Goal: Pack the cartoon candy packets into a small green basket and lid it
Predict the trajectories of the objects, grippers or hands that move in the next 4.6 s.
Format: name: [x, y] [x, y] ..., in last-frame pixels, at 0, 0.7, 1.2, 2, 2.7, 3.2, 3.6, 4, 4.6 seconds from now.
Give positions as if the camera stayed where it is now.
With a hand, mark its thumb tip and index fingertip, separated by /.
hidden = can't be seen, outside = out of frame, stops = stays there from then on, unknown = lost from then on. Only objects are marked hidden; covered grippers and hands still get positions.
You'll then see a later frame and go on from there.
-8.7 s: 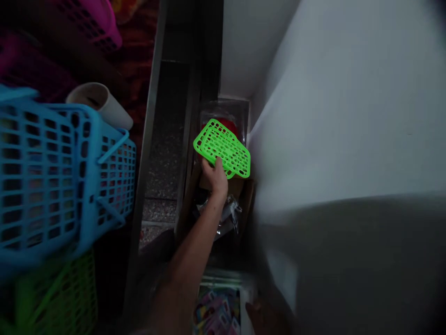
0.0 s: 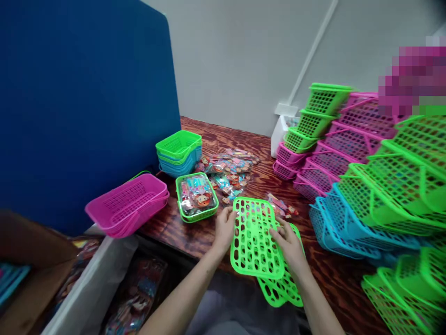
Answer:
green perforated basket lid: [256, 236] [199, 221] [198, 196] [197, 196] [194, 198] [202, 210] [211, 216] stops
small green basket filled with candy packets: [196, 197] [196, 197] [196, 197] [196, 197] [193, 203] [200, 214] [207, 223] [207, 226] [205, 228]
left hand: [234, 211]/[237, 213] [183, 202]/[184, 194] [180, 191]/[177, 181] [179, 190]/[177, 181] [175, 184]/[175, 183] [180, 192]/[180, 187] [186, 194]/[184, 201] [184, 197]/[186, 202] [186, 202]/[192, 199]
right hand: [270, 229]/[272, 220] [199, 210]/[198, 195] [206, 180]/[205, 175] [205, 179]/[204, 176] [199, 177]/[199, 177] [204, 181]/[200, 180] [207, 186]/[203, 188] [210, 190]/[207, 186] [217, 223]/[212, 213]

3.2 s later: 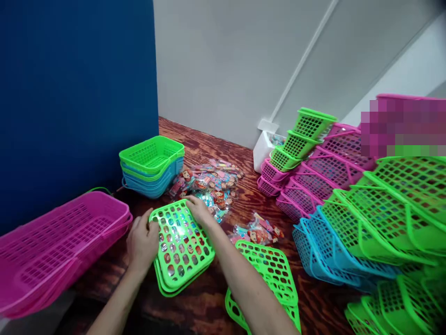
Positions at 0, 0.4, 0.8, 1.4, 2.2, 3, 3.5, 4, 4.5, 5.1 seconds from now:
green perforated basket lid: [180, 243] [193, 253] [193, 257] [191, 260] [193, 269] [196, 279] [192, 284] [193, 283] [194, 276] [191, 286]
small green basket filled with candy packets: [180, 254] [188, 271] [188, 280] [186, 288] [192, 289] [199, 314] [196, 322] [197, 313] [197, 307] [192, 324]
left hand: [151, 220]/[152, 212] [160, 223]/[156, 233] [157, 230]/[159, 235] [160, 236]/[169, 230] [191, 218]/[182, 225] [191, 232]/[186, 237] outside/[222, 277] outside/[229, 290] outside/[232, 333] [203, 295]/[206, 267]
right hand: [185, 202]/[180, 199] [189, 209]/[184, 212] [193, 215]/[190, 208] [204, 271]/[196, 253] [214, 237]/[211, 241] [220, 250]/[216, 253] [227, 261]/[217, 255] [224, 262]/[216, 258] [226, 261]/[218, 258] [217, 250]/[209, 246]

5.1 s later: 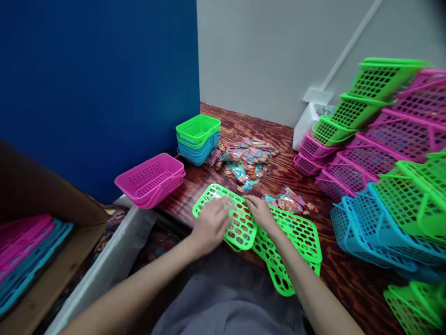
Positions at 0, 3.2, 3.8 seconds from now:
green perforated basket lid: [225, 216] [239, 246] [255, 258]
small green basket filled with candy packets: [225, 225] [238, 252] [252, 264]
left hand: [233, 218]/[236, 205] [229, 228]/[230, 222] [238, 215]/[230, 223]
right hand: [245, 200]/[240, 198] [275, 212]/[260, 204] [278, 219]/[264, 215]

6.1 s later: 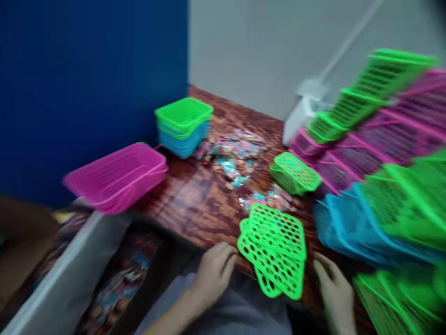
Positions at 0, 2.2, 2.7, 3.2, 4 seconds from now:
bunch of green perforated lids: [273, 249] hidden hidden [197, 218] [134, 166]
right hand: [321, 267]/[321, 262] [269, 268]/[264, 267] unknown

